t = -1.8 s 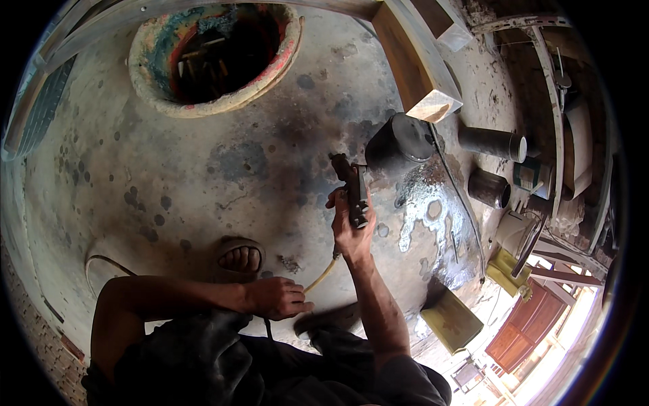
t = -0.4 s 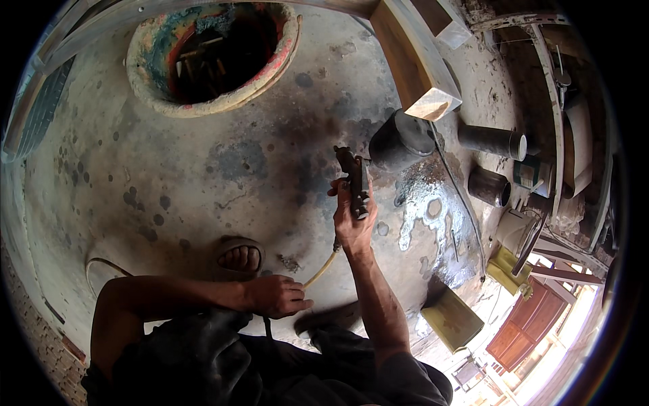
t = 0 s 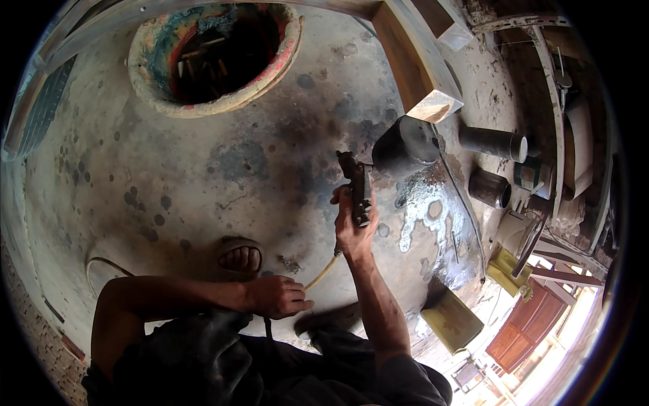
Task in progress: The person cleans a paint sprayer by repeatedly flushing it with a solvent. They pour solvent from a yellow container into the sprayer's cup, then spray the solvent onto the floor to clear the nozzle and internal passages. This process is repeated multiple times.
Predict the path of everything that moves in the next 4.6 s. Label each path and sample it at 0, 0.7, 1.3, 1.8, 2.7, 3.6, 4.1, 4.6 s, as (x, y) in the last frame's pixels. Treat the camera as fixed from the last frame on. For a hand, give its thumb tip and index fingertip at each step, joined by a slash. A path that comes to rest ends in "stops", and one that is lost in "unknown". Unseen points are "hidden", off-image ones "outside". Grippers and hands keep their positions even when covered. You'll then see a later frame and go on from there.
spray gun with black cup: (362, 173) (363, 176) (360, 178) (385, 170) (373, 183) (383, 182) (354, 190) (360, 193)
left hand: (295, 307)/(311, 302) (297, 307)/(311, 303) (298, 309)/(312, 303) (300, 309)/(310, 304) (345, 245)/(369, 232) (364, 238)/(395, 234) (312, 292)/(327, 287) (323, 269)/(331, 263)
right hand: (342, 193)/(360, 168) (343, 200)/(360, 173) (341, 200)/(356, 173) (365, 190)/(385, 165) (356, 209)/(376, 173) (353, 217)/(375, 182) (340, 215)/(354, 186) (346, 218)/(360, 188)

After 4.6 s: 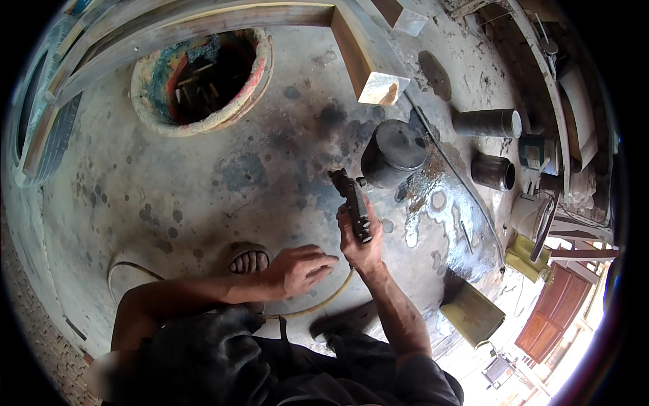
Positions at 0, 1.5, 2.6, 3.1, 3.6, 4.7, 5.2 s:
spray gun with black cup: (354, 190) (452, 255) (447, 250) (444, 250) (444, 248) (449, 258) (447, 259)
left hand: (326, 267)/(333, 260) (320, 294)/(326, 289) (320, 296)/(325, 292) stops
right hand: (344, 215)/(354, 186) (401, 300)/(446, 246) (400, 294)/(440, 241) (399, 292)/(439, 240) (398, 293)/(441, 235) (404, 296)/(447, 246) (405, 300)/(446, 247)

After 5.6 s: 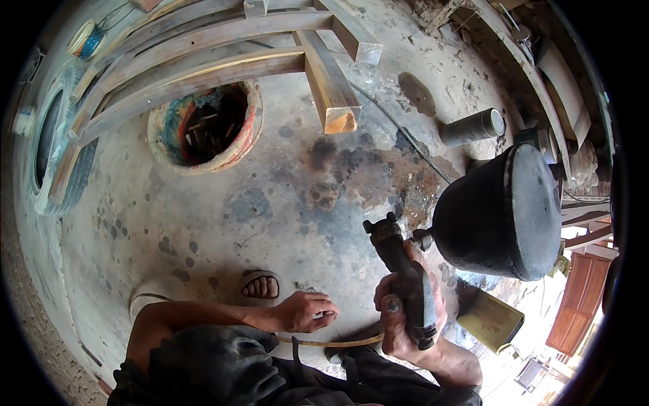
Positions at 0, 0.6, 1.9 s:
spray gun with black cup: (412, 258) (420, 253) (423, 246)

